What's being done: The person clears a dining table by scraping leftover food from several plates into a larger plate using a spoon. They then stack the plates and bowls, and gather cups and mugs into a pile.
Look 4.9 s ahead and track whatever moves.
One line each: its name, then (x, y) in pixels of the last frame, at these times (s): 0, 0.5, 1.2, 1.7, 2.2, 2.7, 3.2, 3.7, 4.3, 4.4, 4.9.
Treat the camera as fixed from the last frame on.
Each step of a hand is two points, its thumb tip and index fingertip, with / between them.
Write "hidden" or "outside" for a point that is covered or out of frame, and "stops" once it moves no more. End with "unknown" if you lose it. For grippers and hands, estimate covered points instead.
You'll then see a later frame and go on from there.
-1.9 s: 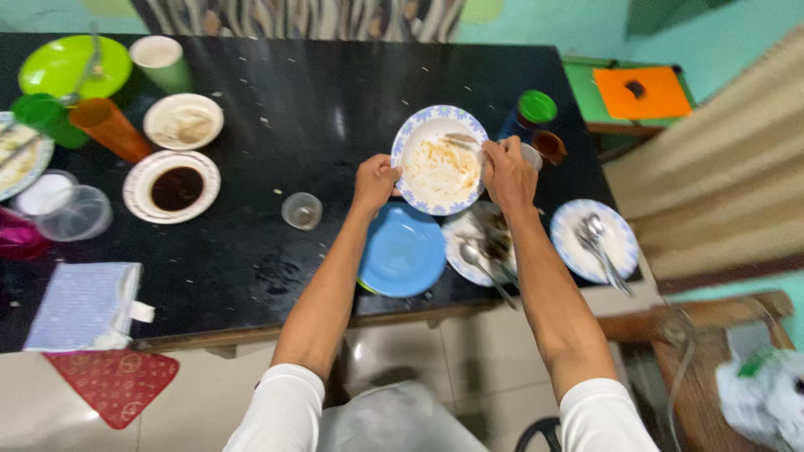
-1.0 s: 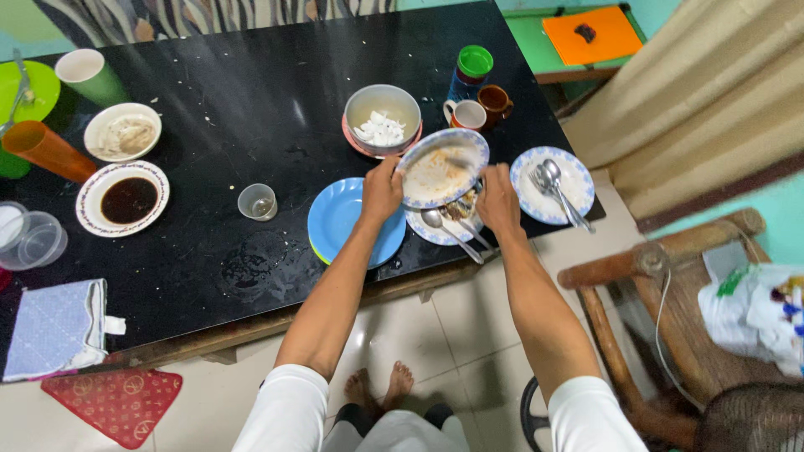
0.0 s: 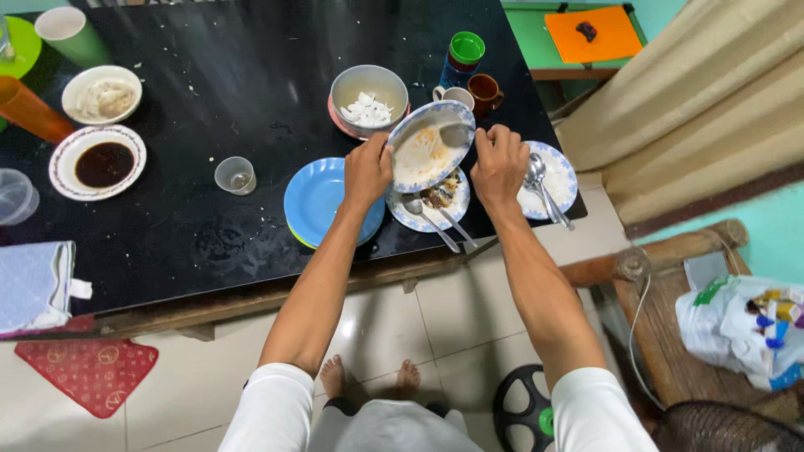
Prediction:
blue-flowered plate with orange sauce smears: (430, 146) (470, 159) (479, 157) (473, 158) (470, 169) (444, 161) (445, 135) (519, 143) (508, 155) (496, 161) (243, 242)
large metal spoon: (462, 136) (451, 155) (437, 180) (433, 162) (428, 142) (446, 147) (476, 167) (541, 187) (536, 166) (550, 184) (550, 184)
left hand: (390, 147)/(389, 139) (387, 158)/(388, 147) (384, 157)/(385, 146) (388, 159)/(389, 146) (391, 160)/(393, 150) (381, 156)/(382, 145) (380, 150)/(379, 139) (433, 167)/(432, 161) (420, 175)/(421, 171) (408, 180)/(410, 171) (227, 225)/(232, 214)
right hand: (486, 148)/(479, 132) (475, 167)/(467, 154) (462, 185)/(451, 174) (445, 167)/(432, 153) (456, 160)/(449, 144) (465, 165)/(462, 148) (490, 179)/(489, 170) (551, 200)/(558, 190) (532, 171)/(534, 167) (508, 163)/(501, 164) (382, 192)/(390, 184)

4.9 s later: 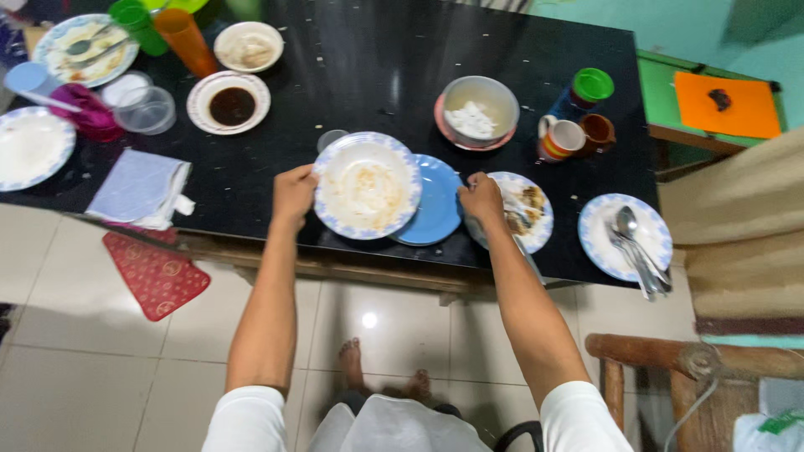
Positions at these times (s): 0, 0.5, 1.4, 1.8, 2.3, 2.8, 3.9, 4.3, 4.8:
blue-flowered plate with orange sauce smears: (366, 186) (233, 182) (219, 180) (219, 180) hidden hidden hidden hidden hidden
plain blue plate: (430, 200) (411, 193) (393, 175) (327, 192) (326, 199) stops
white plate with blue-flowered rim: hidden (398, 228) (398, 228) (398, 228) (413, 190) (435, 182) (501, 161) (512, 171) (513, 171)
metal spoon: (501, 243) (501, 243) (501, 243) (501, 243) (501, 243) hidden (524, 208) (491, 186) (495, 180)
left hand: (316, 176)/(323, 168) (264, 192)/(270, 187) (274, 178)/(276, 184) (279, 169)/(287, 168) (273, 178)/(279, 177) (362, 143)/(360, 143) (477, 139)/(477, 126) (491, 144)/(492, 133) (497, 148)/(500, 133)
right hand: (459, 189)/(470, 184) (451, 191)/(466, 191) (441, 171)/(440, 165) (377, 188)/(381, 182) (457, 201)/(467, 202) (481, 190)/(483, 186) (524, 223)/(529, 223) (490, 206)/(487, 204) (497, 203)/(498, 204)

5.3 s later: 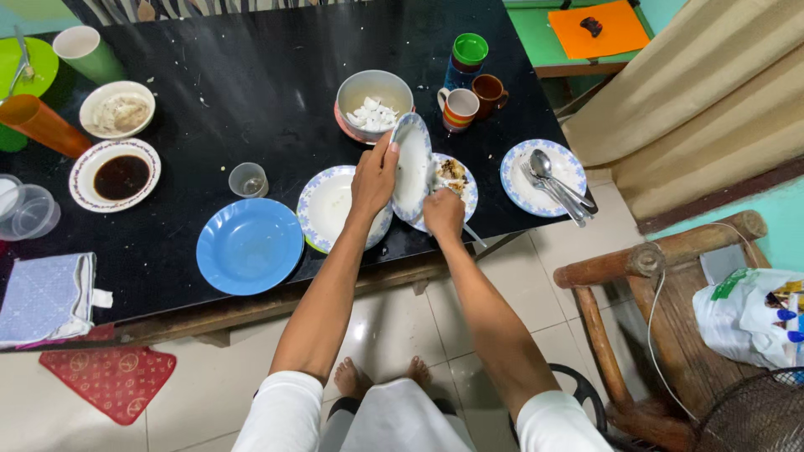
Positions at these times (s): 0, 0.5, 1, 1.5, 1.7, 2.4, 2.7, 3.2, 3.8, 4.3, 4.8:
white plate with blue-flowered rim: (411, 167) (407, 162) (405, 158) (398, 171) (397, 173) (397, 178) (371, 175) (238, 241) (247, 247) stops
metal spoon: (432, 187) (431, 199) (433, 197) (435, 189) (414, 189) (416, 173) (425, 191) (411, 193) (410, 200) (412, 193) (397, 188)
left hand: (392, 149)/(393, 132) (387, 147)/(386, 130) (384, 147)/(383, 129) (377, 153)/(377, 138) (376, 152)/(376, 138) (376, 157)/(378, 141) (341, 156)/(340, 142) (173, 231)/(184, 220) (197, 242)/(191, 235) (302, 209)/(296, 202) (303, 208)/(291, 203)
right hand: (428, 196)/(430, 199) (429, 209)/(430, 214) (428, 207)/(431, 211) (433, 205)/(434, 209) (420, 209)/(421, 210) (414, 184)/(417, 186) (430, 208)/(432, 212) (429, 209)/(430, 204) (429, 213)/(432, 209) (431, 210)/(432, 207) (419, 204)/(419, 200)

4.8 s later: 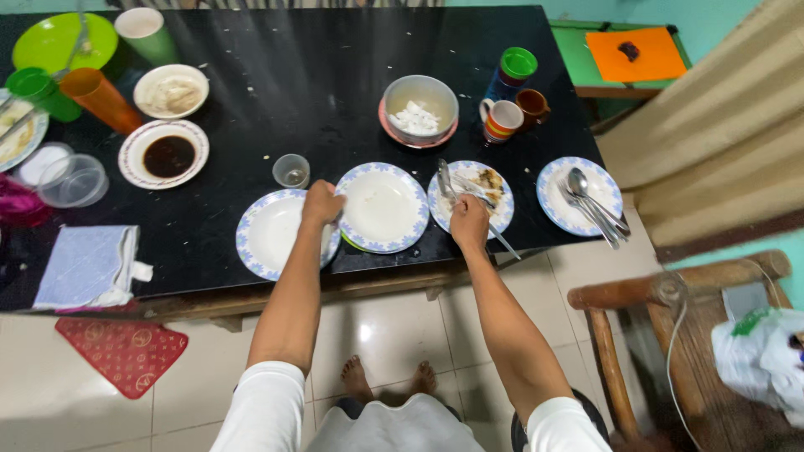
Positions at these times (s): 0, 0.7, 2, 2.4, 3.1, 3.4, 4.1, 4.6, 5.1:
white plate with blue-flowered rim: (382, 207) (354, 206) (468, 170) (474, 164) (447, 158) (439, 161) (415, 182) (380, 204) (385, 210)
metal spoon: (448, 186) (367, 189) (484, 196) (477, 183) (463, 191) (463, 193) (462, 205) (471, 228) (471, 228)
left hand: (344, 198)/(332, 192) (324, 206)/(323, 201) (435, 164)/(430, 153) (442, 161)/(440, 146) (419, 162)/(417, 146) (409, 164)/(404, 149) (380, 177)/(374, 167) (336, 202)/(335, 195) (339, 215)/(333, 206)
right hand: (461, 204)/(460, 200) (383, 204)/(380, 200) (484, 209)/(488, 208) (472, 203)/(474, 199) (469, 205)/(468, 200) (465, 210)/(463, 206) (464, 219)/(463, 215) (423, 204)/(425, 199) (423, 212)/(426, 204)

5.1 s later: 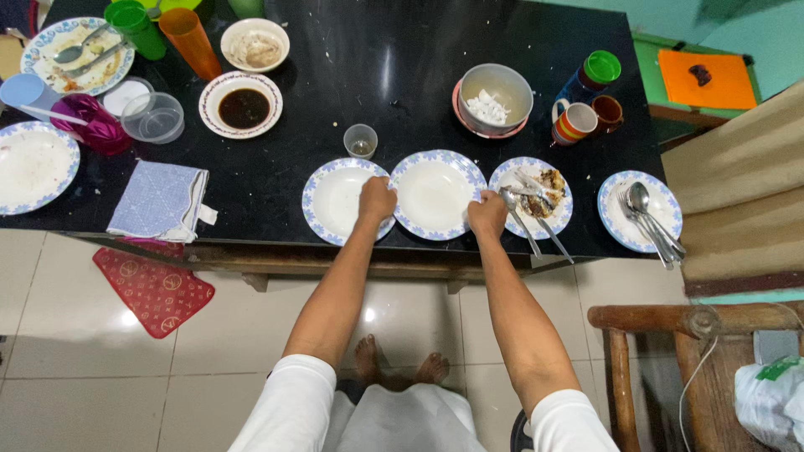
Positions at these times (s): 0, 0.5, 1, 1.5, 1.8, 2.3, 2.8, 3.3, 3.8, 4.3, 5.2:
small cream bowl with food residue: (255, 45) (255, 45) (255, 45) (255, 45) (255, 45) (255, 45) (248, 37) (264, 43) (333, 91) (441, 142) (565, 165)
left hand: (394, 190)/(389, 181) (409, 192)/(401, 182) (318, 183)/(307, 171) (288, 173)/(281, 170) (239, 149)/(231, 152) (210, 88)/(201, 86) (222, 52)/(230, 58) (232, 50)/(240, 59) (292, 60)/(314, 80) (418, 100)/(431, 116) (560, 166)/(568, 143)
right hand: (476, 201)/(480, 193) (481, 210)/(492, 195) (449, 179)/(457, 163) (354, 147)/(355, 133) (313, 131)/(314, 122) (275, 90)/(281, 81) (276, 41)/(279, 43) (294, 48)/(291, 45) (367, 85)/(360, 79) (476, 133)/(474, 124) (604, 171)/(588, 167)

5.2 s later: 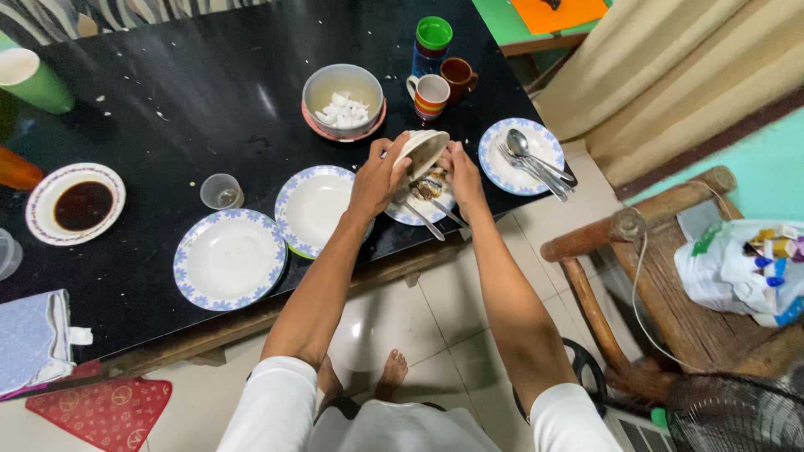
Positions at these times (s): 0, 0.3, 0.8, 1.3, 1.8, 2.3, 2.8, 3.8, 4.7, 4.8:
metal spoon: (420, 216) (420, 216) (420, 216) (413, 202) (419, 142) (411, 163) (410, 179) (414, 177) (410, 149) (409, 145)
small cream bowl with food residue: (420, 154) (415, 147) (405, 156) (392, 156) (399, 158) (399, 157) (400, 151) (409, 154) (399, 158) (401, 158)
left hand: (407, 161)/(406, 135) (405, 165)/(409, 137) (388, 159)/(385, 135) (368, 153)/(367, 136) (373, 143)/(381, 130) (371, 143)/(380, 131) (376, 139)/(382, 125) (385, 145)/(391, 131) (379, 142)/(384, 130) (379, 143)/(385, 130)
right hand: (461, 146)/(450, 144) (455, 136)/(444, 138) (440, 153)/(439, 146) (422, 208)/(423, 207) (449, 149)/(435, 142) (434, 167)/(420, 163) (444, 172)/(427, 168) (445, 174)/(431, 165) (434, 155)/(421, 145) (431, 145)/(417, 136)

